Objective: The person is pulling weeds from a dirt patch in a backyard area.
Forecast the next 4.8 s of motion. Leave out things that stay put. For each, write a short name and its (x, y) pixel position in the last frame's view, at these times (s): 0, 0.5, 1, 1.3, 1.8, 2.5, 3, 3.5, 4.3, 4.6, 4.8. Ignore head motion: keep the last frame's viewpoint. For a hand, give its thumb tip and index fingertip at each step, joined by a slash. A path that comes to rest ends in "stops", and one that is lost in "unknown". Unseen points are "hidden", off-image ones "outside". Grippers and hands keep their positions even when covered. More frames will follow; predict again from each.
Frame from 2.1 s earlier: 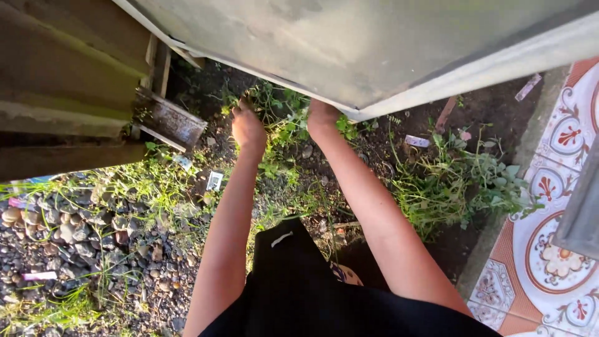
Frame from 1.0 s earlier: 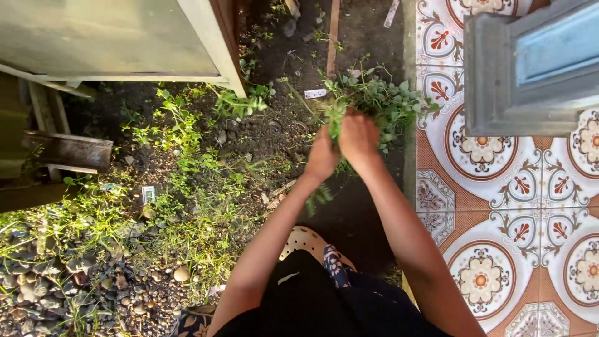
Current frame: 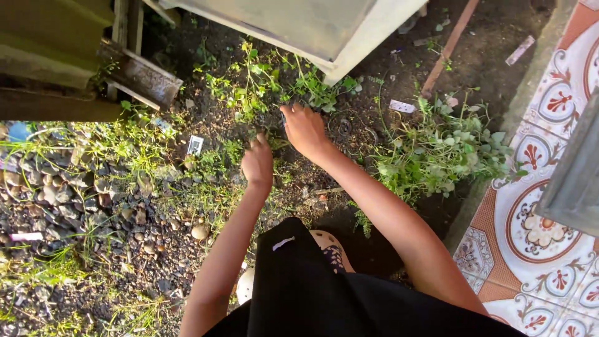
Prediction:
handful of thin weed sprigs: (257, 67) (257, 67) (265, 64) (270, 108) (268, 149) (273, 132) (297, 128) (293, 112) (433, 157) hidden hidden
broad-leaved weed clump: (320, 91) (320, 91) (320, 91) (320, 91) (320, 91) (320, 91) (325, 96) (325, 93) (474, 150) hidden hidden
left hand: (259, 150)/(254, 141) (294, 173)/(301, 176) (288, 158)/(295, 164) (290, 161)/(294, 170) (264, 145)/(277, 148) (268, 122)/(278, 122) (293, 126)/(304, 127) (296, 108)/(299, 106) (446, 151)/(431, 136) (343, 100)/(333, 112) (313, 84)/(309, 82)
right hand: (287, 122)/(285, 108) (245, 92)/(253, 46) (270, 69)/(273, 72) (290, 114)/(288, 111) (300, 128)/(302, 129) (298, 106)/(301, 103) (322, 113)/(344, 81) (346, 115)/(339, 103) (467, 173)/(465, 143) (415, 93)/(417, 84) (365, 52)/(371, 53)

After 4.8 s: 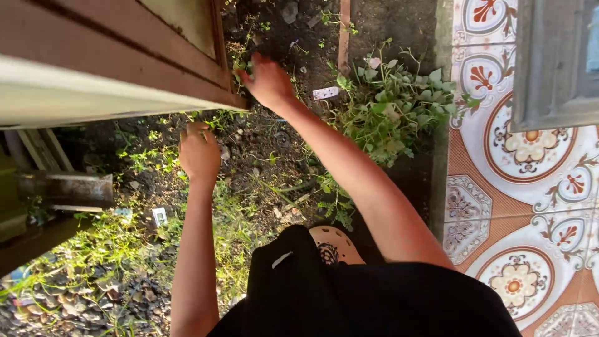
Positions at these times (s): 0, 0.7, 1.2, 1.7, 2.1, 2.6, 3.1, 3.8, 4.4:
small leafy weed: (241, 64) (261, 62) (360, 120) hidden hidden hidden hidden hidden hidden
bunch of yellow-green weed sprigs: hidden hidden hidden (160, 167) (160, 167) (160, 167) (164, 160) (110, 170) (130, 148)
left hand: (207, 131)/(205, 129) (212, 137)/(212, 122) (237, 160)/(232, 147) (215, 172)/(213, 158) (216, 171)/(212, 157) (233, 156)/(227, 142) (214, 161)/(177, 147) (133, 172)/(138, 164) (137, 148)/(144, 135)
right hand: (244, 74)/(254, 70) (271, 78)/(261, 73) (338, 147)/(342, 143) (232, 120)/(228, 112) (239, 94)/(221, 87) (309, 139)/(306, 136) (243, 142)/(229, 139) (194, 144)/(188, 151) (177, 134)/(168, 134)

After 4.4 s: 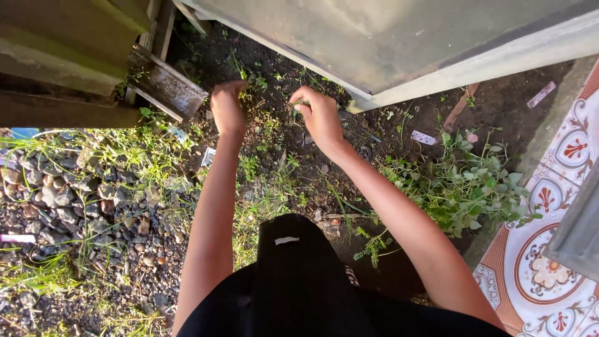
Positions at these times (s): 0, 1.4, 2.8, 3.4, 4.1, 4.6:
bunch of yellow-green weed sprigs: (241, 89) (265, 129) (296, 170) (367, 192) hidden hidden
left hand: (232, 90)/(244, 83) (266, 134)/(269, 122) (296, 171)/(297, 166) (353, 196)/(349, 173) (327, 201)/(322, 185) (344, 193)/(331, 159)
right hand: (296, 104)/(291, 100) (293, 63)/(282, 65) (327, 139)/(333, 142) (402, 173)/(402, 171) (354, 189)/(352, 186) (384, 184)/(391, 158)

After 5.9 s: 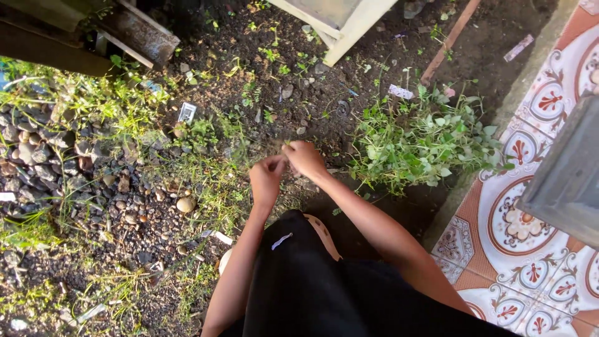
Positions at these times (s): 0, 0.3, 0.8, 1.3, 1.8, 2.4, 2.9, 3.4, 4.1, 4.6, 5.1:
small weed tuft with roots: hidden hidden hidden (202, 128) (202, 128) (202, 128) (199, 136) (229, 76) hidden hidden hidden
thin weed sprig: hidden hidden hidden hidden hidden hidden hidden hidden hidden (221, 56) (297, 35)
left hand: (282, 161)/(282, 156) (372, 139)/(375, 128) (347, 123)/(352, 107) (235, 145)/(228, 122) (213, 151)/(218, 147) (163, 149)/(160, 137) (165, 157)/(163, 145) (182, 127)/(182, 116) (213, 83)/(214, 81) (208, 71)/(212, 65) (295, 44)/(294, 34)
right hand: (285, 147)/(286, 159) (377, 118)/(379, 129) (380, 106)/(393, 101) (259, 128)/(251, 120) (244, 130)/(237, 125) (194, 142)/(182, 117) (209, 130)/(212, 132) (226, 97)/(235, 105) (236, 72)/(221, 51) (239, 74)/(228, 58) (297, 59)/(298, 49)

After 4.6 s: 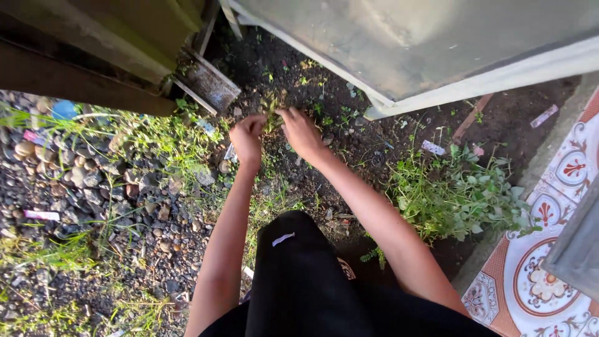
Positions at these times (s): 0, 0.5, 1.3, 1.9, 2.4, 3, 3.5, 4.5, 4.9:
thin weed sprig: (272, 108) (356, 105) (498, 161) hidden hidden hidden hidden hidden hidden
left hand: (259, 119)/(263, 115) (355, 113)/(353, 105) (497, 171)/(494, 161) (379, 177)/(386, 167) (295, 239)/(304, 202) (278, 218)/(282, 213) (268, 210)/(267, 204) (325, 164)/(333, 156) (421, 214)/(443, 206)
right hand: (285, 124)/(278, 109) (351, 124)/(352, 115) (500, 173)/(515, 151) (416, 205)/(422, 191) (308, 203)/(302, 196) (302, 207)/(316, 209) (312, 170)/(319, 177) (369, 173)/(371, 174) (461, 214)/(474, 185)

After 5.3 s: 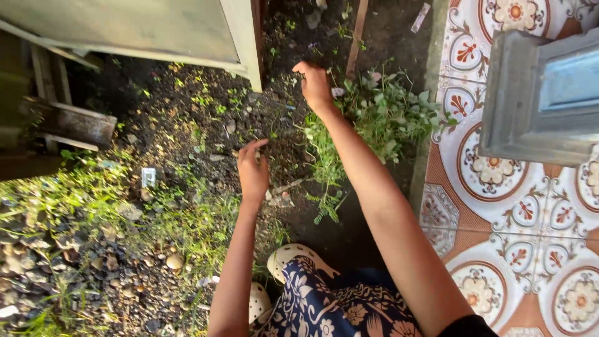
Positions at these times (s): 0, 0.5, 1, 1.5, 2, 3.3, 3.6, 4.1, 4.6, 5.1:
left hand: (262, 156)/(264, 140) (274, 146)/(277, 132) (276, 149)/(280, 135) (274, 148)/(277, 134) (266, 153)/(268, 139) (225, 173)/(228, 168) (220, 171)/(222, 164) (218, 164)/(217, 157) (219, 173)/(217, 165) (220, 170)/(219, 161)
right hand: (304, 75)/(295, 67) (295, 72)/(285, 63) (321, 78)/(321, 84) (291, 67)/(281, 69) (287, 57)/(287, 56) (237, 105)/(225, 99) (229, 90)/(228, 97) (250, 127)/(242, 125) (220, 112)/(209, 108) (197, 98)/(188, 100)

